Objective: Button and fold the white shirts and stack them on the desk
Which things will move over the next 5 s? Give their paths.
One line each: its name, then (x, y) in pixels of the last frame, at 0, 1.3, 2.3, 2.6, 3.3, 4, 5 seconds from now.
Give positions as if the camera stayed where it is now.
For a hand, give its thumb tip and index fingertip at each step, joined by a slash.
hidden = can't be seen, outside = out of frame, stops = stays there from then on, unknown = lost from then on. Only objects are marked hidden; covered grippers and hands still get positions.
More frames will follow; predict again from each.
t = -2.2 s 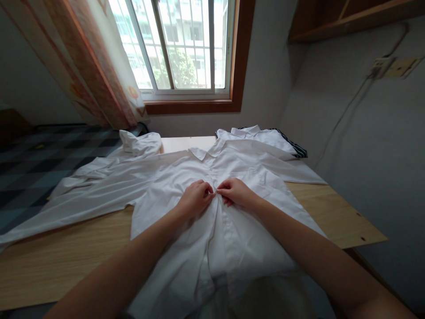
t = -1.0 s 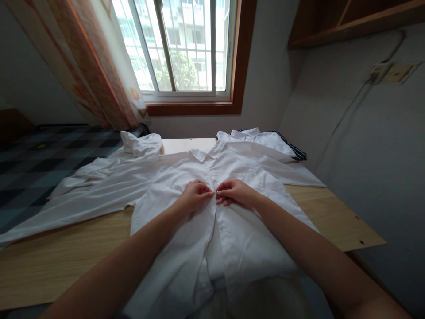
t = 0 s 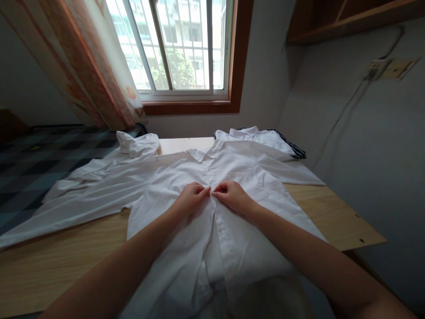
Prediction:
left hand: (210, 188)/(207, 199) (210, 190)/(207, 198) (208, 191)/(207, 190) (212, 193)/(216, 184) (217, 204)/(215, 186) (194, 215)/(199, 197) (156, 222)/(166, 207)
right hand: (213, 194)/(214, 197) (210, 196)/(214, 200) (214, 187)/(217, 197) (225, 176)/(225, 184) (230, 184)/(231, 173) (233, 181)/(234, 171) (252, 182)/(248, 172)

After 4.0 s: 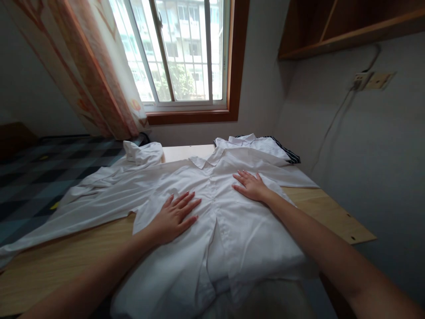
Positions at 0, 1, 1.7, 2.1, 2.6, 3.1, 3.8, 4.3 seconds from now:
left hand: (197, 217)/(201, 201) (162, 224)/(170, 210) (164, 228)/(163, 232) (155, 230)/(151, 235) (202, 198)/(204, 188) (180, 198)/(180, 187) (200, 183)/(197, 175) (176, 174)/(176, 170)
right hand: (233, 185)/(233, 176) (251, 186)/(247, 177) (207, 218)/(200, 214) (214, 212)/(212, 217) (234, 190)/(222, 183) (245, 189)/(243, 179) (215, 182)/(212, 171) (238, 166)/(242, 159)

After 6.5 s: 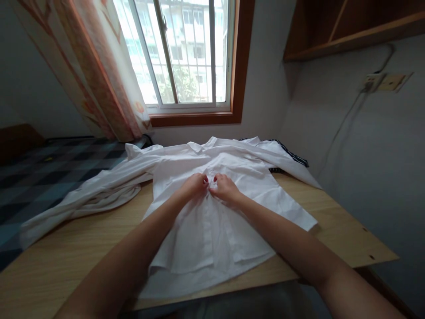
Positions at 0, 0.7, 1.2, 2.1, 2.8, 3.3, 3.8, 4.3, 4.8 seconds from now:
left hand: (205, 184)/(208, 186) (209, 185)/(208, 187) (213, 181)/(211, 187) stops
right hand: (211, 189)/(213, 182) (216, 184)/(215, 186) (213, 179)/(215, 180) (214, 181)/(216, 182) (216, 180)/(218, 180) (214, 181)/(217, 182) stops

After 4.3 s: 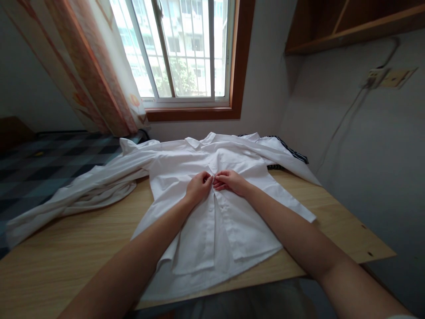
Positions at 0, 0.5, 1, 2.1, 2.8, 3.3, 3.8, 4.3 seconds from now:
left hand: (212, 178)/(212, 182) (212, 177)/(212, 182) (212, 175)/(212, 182) (212, 175)/(210, 182) (212, 175)/(211, 181) (212, 179)/(209, 180) (200, 178)/(203, 172) (199, 179)/(197, 172)

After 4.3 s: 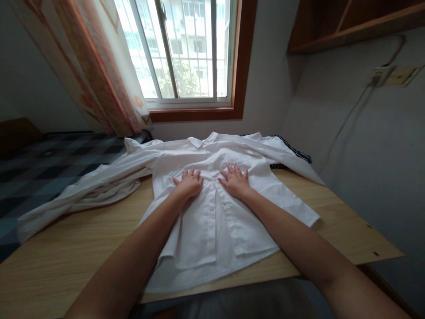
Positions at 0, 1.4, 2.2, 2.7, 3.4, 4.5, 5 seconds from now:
left hand: (201, 177)/(200, 171) (209, 204)/(205, 205) (216, 199)/(211, 206) (217, 200)/(212, 206) (218, 200)/(213, 207) (216, 203)/(215, 208) (219, 199)/(213, 209)
right hand: (219, 178)/(220, 171) (217, 208)/(218, 200) (219, 199)/(220, 201) (218, 201)/(219, 204) (215, 200)/(219, 201) (216, 204)/(221, 207) (216, 203)/(219, 207)

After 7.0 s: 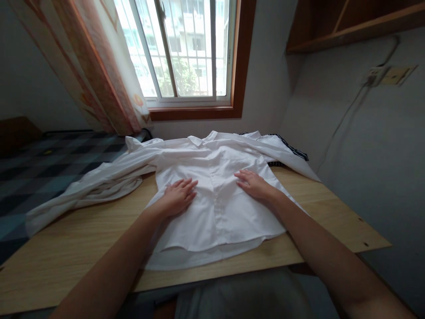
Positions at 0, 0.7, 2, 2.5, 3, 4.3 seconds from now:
white long-sleeved button-up shirt: (214, 182) (214, 182) (216, 187) (218, 202) (219, 216) (219, 216)
left hand: (195, 192)/(196, 182) (178, 241)/(188, 215) unknown
right hand: (239, 182)/(235, 175) (252, 210)/(245, 201) (310, 217)/(299, 204) (340, 249)/(337, 253) (278, 207)/(272, 208) (252, 205)/(249, 191)

